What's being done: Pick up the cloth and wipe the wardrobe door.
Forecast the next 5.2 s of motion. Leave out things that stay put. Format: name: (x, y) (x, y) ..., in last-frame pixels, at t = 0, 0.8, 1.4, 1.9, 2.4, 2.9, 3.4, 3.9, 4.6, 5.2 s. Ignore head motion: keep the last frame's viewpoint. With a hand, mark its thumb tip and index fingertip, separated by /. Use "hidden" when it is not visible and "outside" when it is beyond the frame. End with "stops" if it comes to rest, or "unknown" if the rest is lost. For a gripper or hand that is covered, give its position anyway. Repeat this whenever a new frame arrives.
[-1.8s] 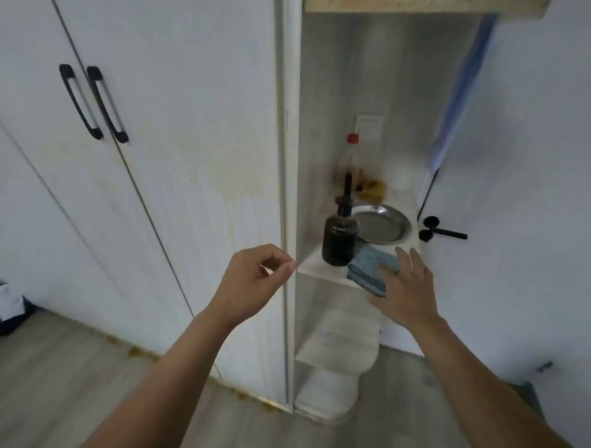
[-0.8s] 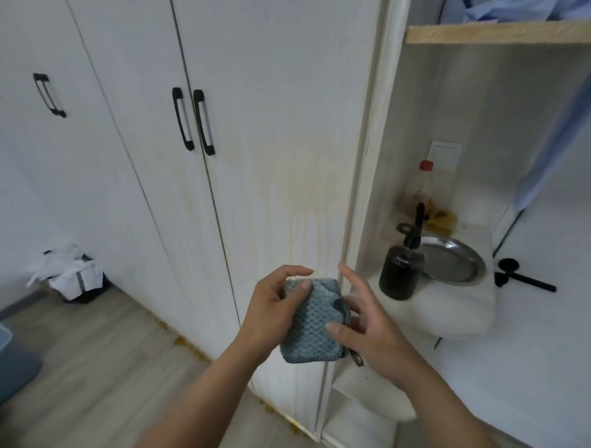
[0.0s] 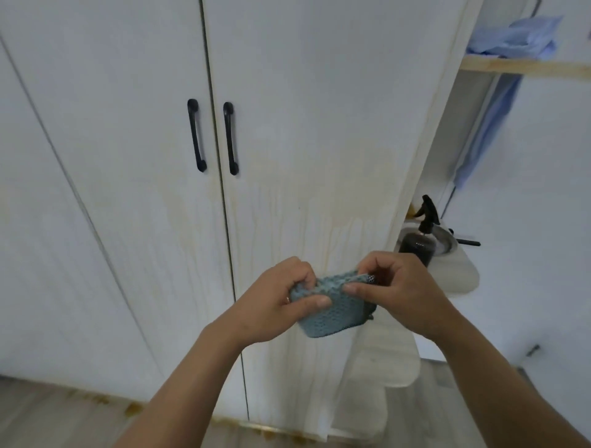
blue-green knitted cleaning cloth: (333, 307) (320, 301) (344, 297) (351, 293) (344, 300) (351, 226) (394, 101) (384, 151) (382, 172) (368, 204)
left hand: (327, 295)/(311, 296) (321, 260)/(305, 241) (318, 270)/(337, 272) (342, 285)/(352, 270) (330, 302)/(343, 291) (305, 264)/(306, 263) (221, 168)/(191, 142) (224, 175)/(182, 124) stops
right hand: (343, 287)/(357, 284) (331, 274)/(314, 262) (350, 281)/(339, 270) (351, 280)/(340, 279) (342, 299)/(336, 288) (350, 219)/(349, 214) (414, 104)/(405, 90) (400, 160)/(394, 145) (394, 184)/(391, 165) (377, 210)/(377, 200)

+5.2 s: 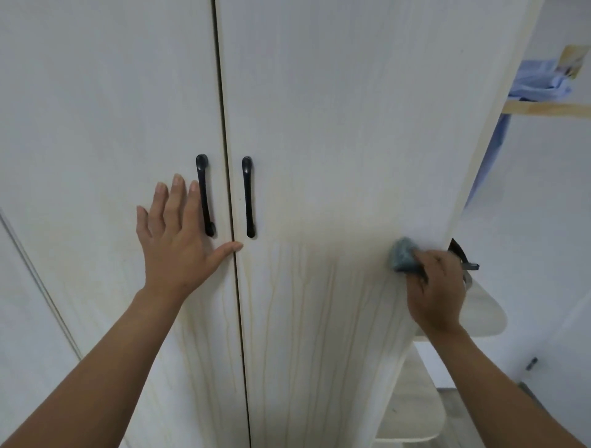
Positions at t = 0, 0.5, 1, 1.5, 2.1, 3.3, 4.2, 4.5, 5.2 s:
blue-green knitted cleaning cloth: (405, 257) (390, 234) (369, 242) (370, 222) (340, 236) (403, 207) (357, 162) (296, 221) (272, 177)
right hand: (418, 264)/(415, 252) (406, 242)/(402, 226) (388, 241)/(377, 229) (389, 236)/(380, 212) (369, 230)/(355, 218) (403, 218)/(410, 202) (368, 179)/(365, 149) (323, 208)/(305, 202) (299, 182)/(281, 163)

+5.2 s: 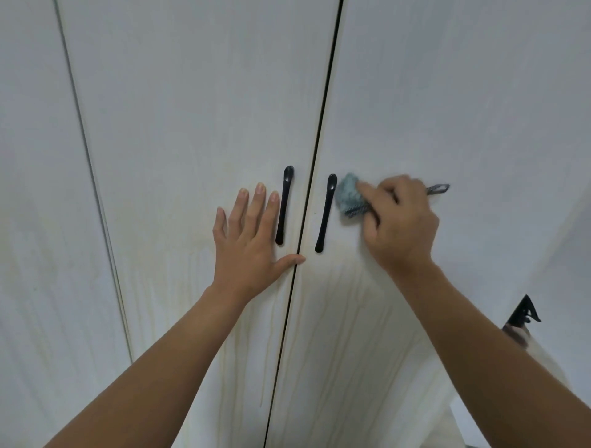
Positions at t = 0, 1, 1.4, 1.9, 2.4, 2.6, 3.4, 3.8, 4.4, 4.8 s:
blue-green knitted cleaning cloth: (352, 197) (306, 218) (305, 233) (308, 263) (321, 257) (331, 285) (373, 254) (382, 251) (396, 256) (441, 253)
left hand: (303, 255)/(268, 193) (265, 272)/(261, 198) (265, 269)/(262, 198) (270, 293)/(258, 229) (269, 295)/(258, 229) (267, 296)/(255, 229) (271, 312)/(254, 236) (271, 310)/(254, 236) (270, 314)/(252, 237) (278, 315)/(253, 236)
right hand: (379, 206)/(364, 184) (325, 231)/(320, 229) (315, 251)/(314, 244) (320, 261)/(315, 255) (320, 256)/(315, 253) (329, 294)/(319, 288) (382, 257)/(373, 244) (408, 250)/(397, 237) (414, 262)/(405, 254) (472, 260)/(461, 245)

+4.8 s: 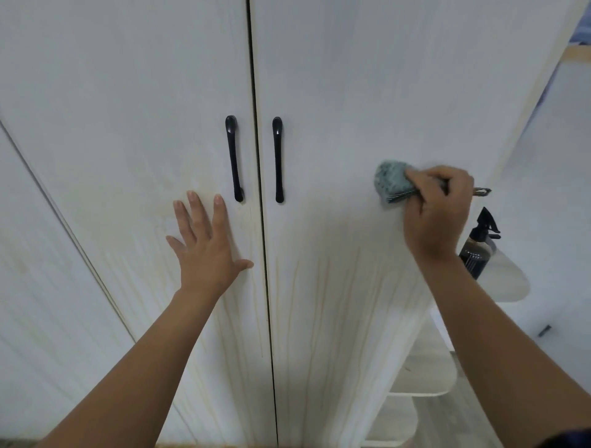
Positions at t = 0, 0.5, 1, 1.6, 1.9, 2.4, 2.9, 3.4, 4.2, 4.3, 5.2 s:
blue-green knitted cleaning cloth: (397, 182) (370, 216) (416, 197) (414, 226) (421, 250) (410, 289) (442, 266) (401, 299) (413, 262) (362, 278) (340, 252)
left hand: (256, 270)/(213, 198) (255, 273)/(214, 199) (255, 272)/(213, 198) (255, 271)/(214, 199) (254, 272)/(214, 201) (258, 283)/(217, 212) (259, 279)/(212, 214) (258, 276)/(212, 212) stops
right hand: (426, 184)/(414, 171) (396, 217)/(386, 206) (448, 192)/(431, 184) (440, 222)/(428, 216) (449, 253)/(432, 240) (428, 298)/(424, 284) (446, 283)/(447, 272) (400, 309)/(402, 302) (410, 272)/(416, 264) (369, 293)/(368, 279) (345, 265)/(345, 254)

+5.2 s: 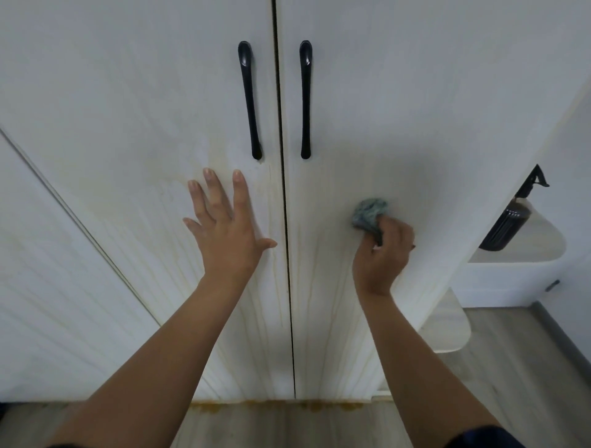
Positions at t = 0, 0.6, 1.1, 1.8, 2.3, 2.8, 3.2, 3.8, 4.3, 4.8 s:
blue-green knitted cleaning cloth: (370, 216) (303, 259) (301, 272) (316, 259) (331, 274) (346, 278) (374, 273) (399, 282) (424, 283) (425, 280)
left hand: (279, 248)/(231, 175) (281, 249)/(231, 174) (281, 247)/(230, 173) (269, 288)/(243, 231) (270, 293)/(256, 238) (278, 293)/(250, 235) (278, 291)/(255, 236) (278, 291)/(252, 233) (286, 287)/(253, 245) (287, 323)/(278, 295)
right hand: (376, 230)/(377, 218) (315, 249)/(311, 248) (307, 267)/(302, 269) (330, 262)/(322, 249) (346, 274)/(334, 269) (357, 277)/(346, 276) (388, 269)/(376, 267) (417, 285)/(408, 275) (435, 297)/(433, 284) (430, 293)/(431, 281)

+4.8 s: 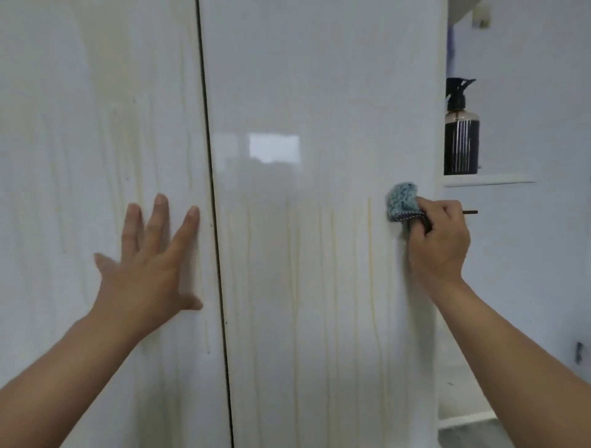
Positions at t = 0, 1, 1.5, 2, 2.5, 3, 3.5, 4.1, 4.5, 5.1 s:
blue-green knitted cleaning cloth: (404, 204) (404, 184) (400, 182) (371, 184) (341, 175) (338, 159) (301, 161) (221, 271) (237, 214) (253, 279)
left hand: (212, 303)/(191, 200) (214, 315)/(188, 205) stops
right hand: (418, 221)/(412, 200) (418, 202)/(413, 173) (411, 198)/(410, 174) (382, 200)/(380, 174) (357, 191)/(351, 166) (353, 176)/(348, 150) (317, 180)/(308, 152) (246, 258)/(227, 252) (261, 223)/(244, 206) (278, 270)/(256, 261)

